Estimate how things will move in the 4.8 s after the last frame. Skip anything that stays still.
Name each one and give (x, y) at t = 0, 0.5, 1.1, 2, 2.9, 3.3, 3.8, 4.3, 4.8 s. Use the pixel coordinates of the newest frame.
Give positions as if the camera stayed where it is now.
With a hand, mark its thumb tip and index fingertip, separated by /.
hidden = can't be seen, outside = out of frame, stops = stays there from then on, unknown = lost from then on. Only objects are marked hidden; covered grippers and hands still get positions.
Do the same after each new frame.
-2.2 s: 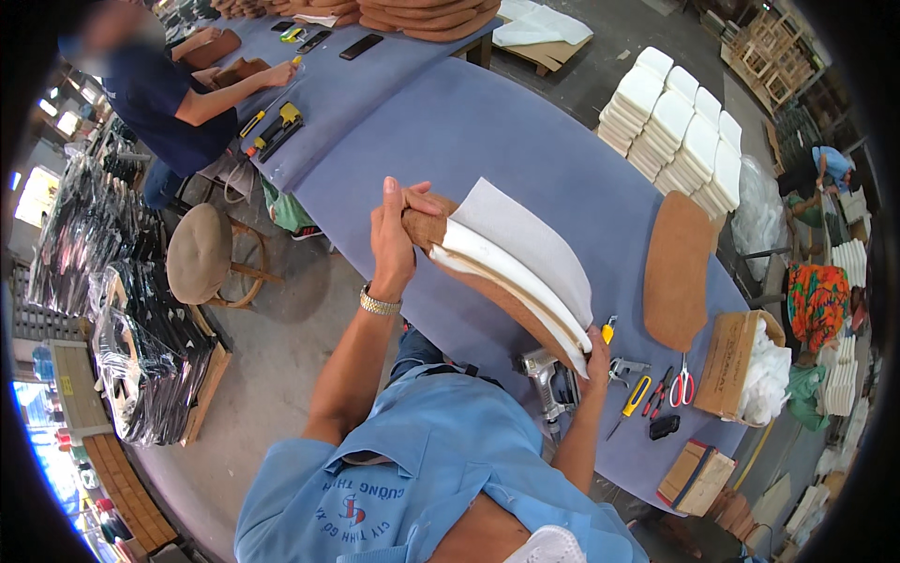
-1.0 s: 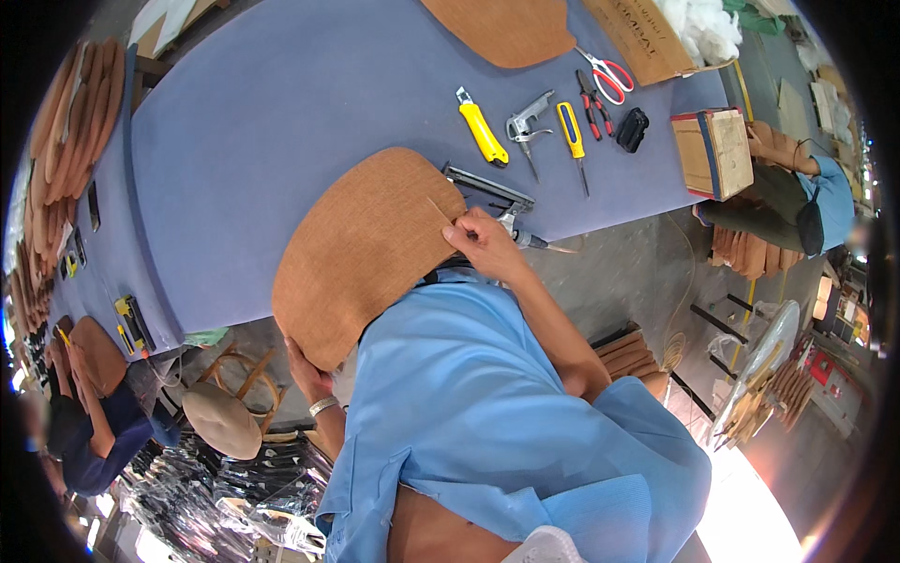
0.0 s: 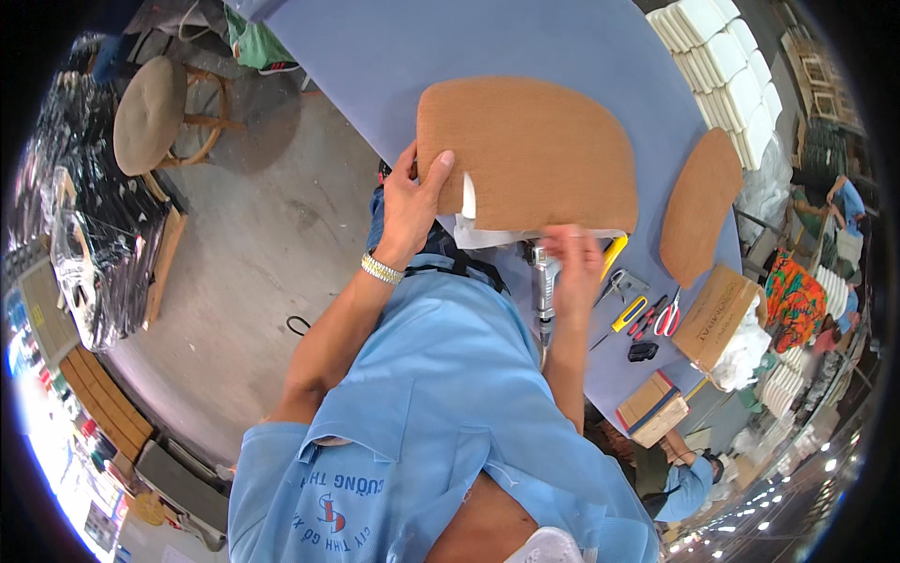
brown upholstered chair back panel: (527, 158) (532, 157) (530, 134) (527, 129) (523, 111) (529, 94) (537, 91) (541, 98) (548, 106)
left hand: (449, 154)/(431, 139) (438, 152)/(446, 155) (432, 151)/(414, 123) (450, 200)/(462, 168) (449, 171)/(456, 120) (440, 146)/(453, 109) (425, 130)/(435, 98) (435, 118)/(439, 97) (435, 125)/(445, 96)
right hand: (569, 228)/(557, 225) (507, 194)/(480, 224) (472, 142)/(463, 178) (482, 156)/(470, 201) (471, 139)/(466, 183) (461, 124)/(455, 164) (445, 115)/(435, 142) (441, 121)/(428, 138) (437, 136)/(426, 147)

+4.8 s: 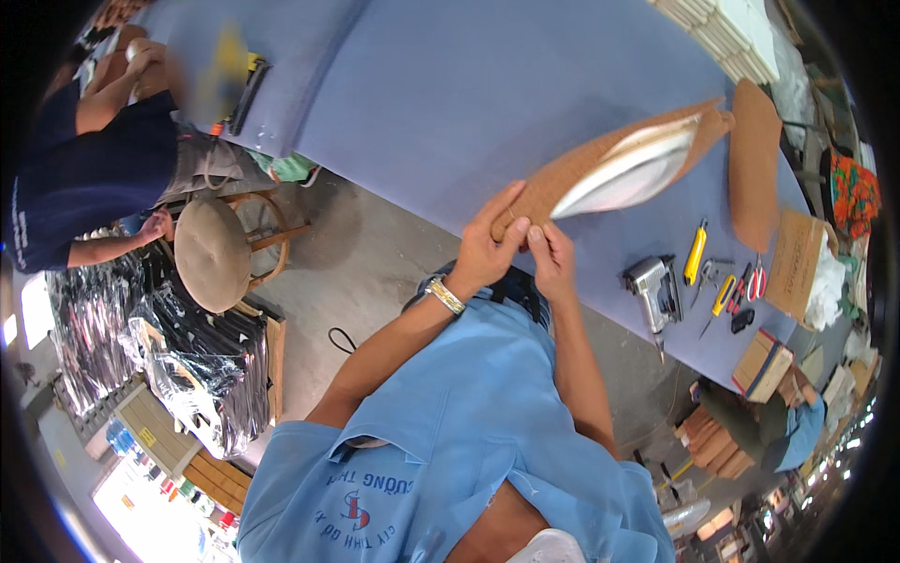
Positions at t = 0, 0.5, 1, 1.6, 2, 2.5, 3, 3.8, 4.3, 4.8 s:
brown upholstered chair back panel: (612, 165) (606, 182) (616, 190) (618, 187) (611, 190) (614, 185) (617, 184) (624, 189) (580, 278) (621, 279)
silver pneumatic staple gun: (652, 290) (652, 279) (647, 292) (581, 296) (576, 295) (571, 293) (622, 317) (671, 289) stops
left hand: (526, 223)/(520, 187) (538, 233)/(528, 189) (549, 246)/(540, 196) (544, 255)/(546, 202) (540, 267)/(546, 209) (529, 265)/(544, 207) (546, 248)/(535, 196) (532, 269)/(532, 221) (453, 363)/(448, 307) (624, 318)/(654, 255)
right hand: (530, 229)/(522, 239) (642, 296)/(669, 272) (625, 302)/(641, 275) (567, 312)/(581, 259) (566, 309)/(573, 259) (558, 307)/(567, 255) (603, 332)/(622, 288) (704, 181)/(708, 179) (658, 281)/(654, 288) (672, 298)/(672, 302)

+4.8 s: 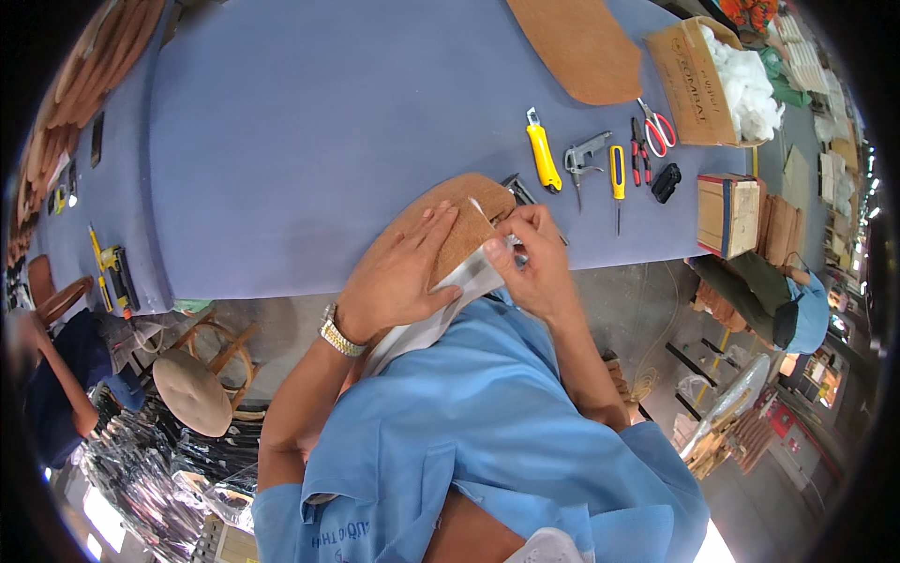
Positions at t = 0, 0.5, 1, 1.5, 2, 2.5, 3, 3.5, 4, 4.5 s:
brown upholstered chair back panel: (415, 260) (406, 260) (412, 254) (409, 259) (406, 267) (408, 258) (404, 256) (394, 267) stops
left hand: (456, 290)/(451, 206) (457, 284)/(480, 209) (435, 273)/(482, 214) (452, 251)/(470, 195) (468, 207)/(466, 176) (483, 240)/(459, 181) (490, 257)/(456, 197) (490, 261)/(463, 204) (494, 254)/(454, 204) (499, 252)/(465, 206)
right hand: (485, 244)/(501, 241) (497, 227)/(508, 246) (489, 241)/(495, 263) (473, 223)/(471, 247) (476, 223)/(471, 248) (482, 226)/(474, 252) (514, 243)/(519, 214) (522, 245)/(487, 208) (514, 240)/(500, 194) (511, 241)/(487, 210)

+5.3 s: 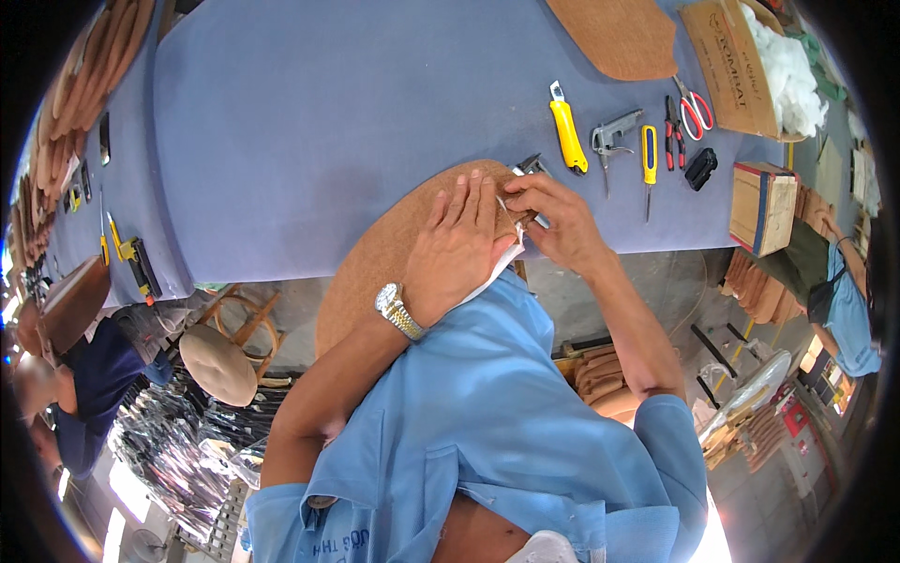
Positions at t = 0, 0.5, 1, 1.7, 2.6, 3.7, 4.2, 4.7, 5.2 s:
silver pneumatic staple gun: (532, 175) (532, 175) (532, 175) (532, 175) (532, 175) (543, 204) (563, 238) (550, 286) (543, 288)
left hand: (510, 238)/(487, 182) (487, 274)/(459, 204) (486, 257)/(485, 200) (478, 254)/(501, 196) (480, 256)/(503, 204) (505, 240)/(504, 185) (506, 239)/(501, 183) (496, 238)/(498, 184) (494, 239)/(502, 183)
right hand: (524, 221)/(512, 202) (521, 230)/(506, 176) (530, 233)/(502, 196) (522, 230)/(517, 192) (501, 238)/(509, 256) (528, 243)/(544, 205) (557, 266)/(580, 230) (527, 299)/(549, 247) (522, 301)/(544, 247)

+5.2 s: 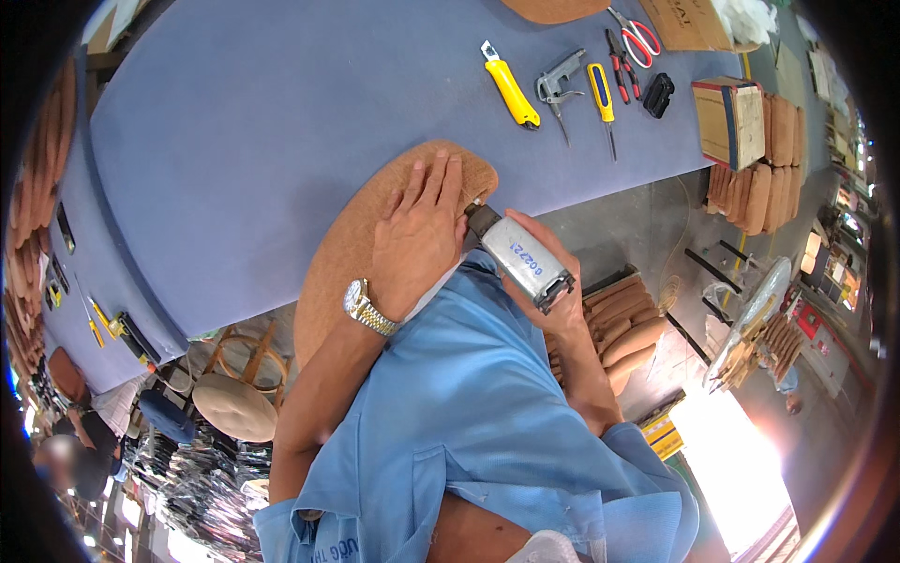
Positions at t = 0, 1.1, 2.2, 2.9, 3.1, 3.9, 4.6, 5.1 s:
brown upholstered chair back panel: (377, 236) (385, 233) (376, 238) (376, 231) (372, 236) (373, 258) (372, 238) (371, 236)
silver pneumatic staple gun: (520, 258) (509, 233) (495, 223) (494, 219) (493, 226) (488, 226) (492, 239) (479, 237)
left hand: (459, 218)/(452, 160) (449, 212)/(445, 144) (427, 204)/(395, 148) (429, 206)/(400, 151) (427, 210)/(396, 153) (416, 222)/(402, 147) (419, 228)/(383, 170) (413, 224)/(382, 167)
right hand: (503, 275)/(511, 215) (493, 247)/(492, 190) (480, 242)/(478, 181) (479, 240)/(473, 182) (478, 246)/(472, 187) (474, 243)/(464, 186) (475, 261)/(466, 201) (468, 256)/(457, 197)

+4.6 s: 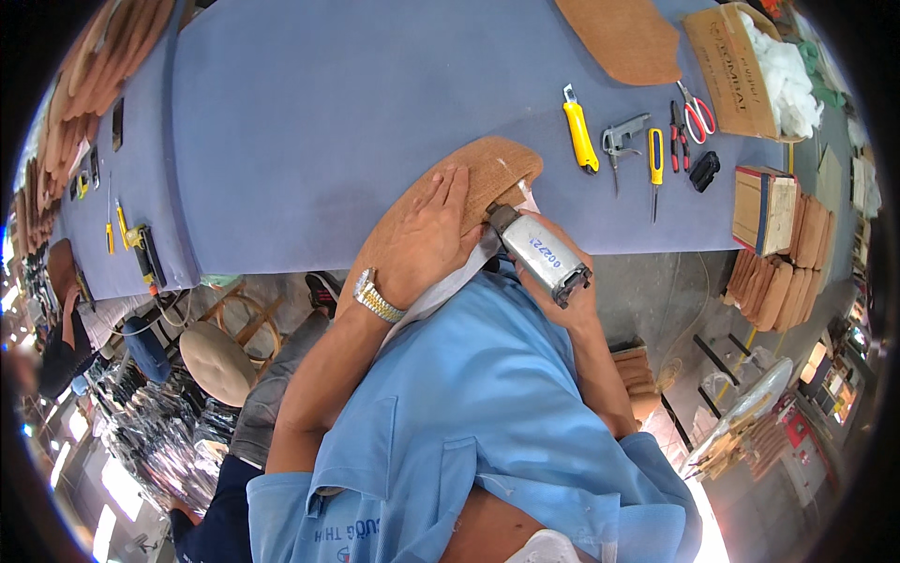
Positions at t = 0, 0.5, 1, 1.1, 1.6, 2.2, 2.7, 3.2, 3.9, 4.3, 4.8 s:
brown upholstered chair back panel: (429, 225) (429, 222) (426, 229) (424, 229) (425, 229) (430, 237) (429, 224) (425, 225) (422, 230) (425, 228) (425, 247)
silver pneumatic staple gun: (540, 253) (532, 248) (532, 253) (528, 251) (523, 262) (520, 249) (511, 256) (511, 261) (504, 269) (500, 281) (501, 279)
left hand: (474, 229)/(458, 167) (470, 224)/(458, 164) (464, 224)/(460, 163) (461, 224)/(459, 162) (462, 229)/(461, 167) (444, 186)/(445, 161) (459, 234)/(435, 180) (453, 239)/(437, 179) (444, 241)/(437, 178) (444, 247)/(440, 178) (426, 214)/(422, 170)
right hand: (518, 273)/(525, 216) (514, 265)/(520, 207) (512, 274)/(514, 214) (509, 273)/(513, 212) (507, 281)/(507, 221) (501, 271)/(506, 218) (496, 270)/(500, 219) (493, 278)/(495, 222) (490, 284)/(488, 232) (486, 296)/(483, 242) (484, 295)/(483, 243)

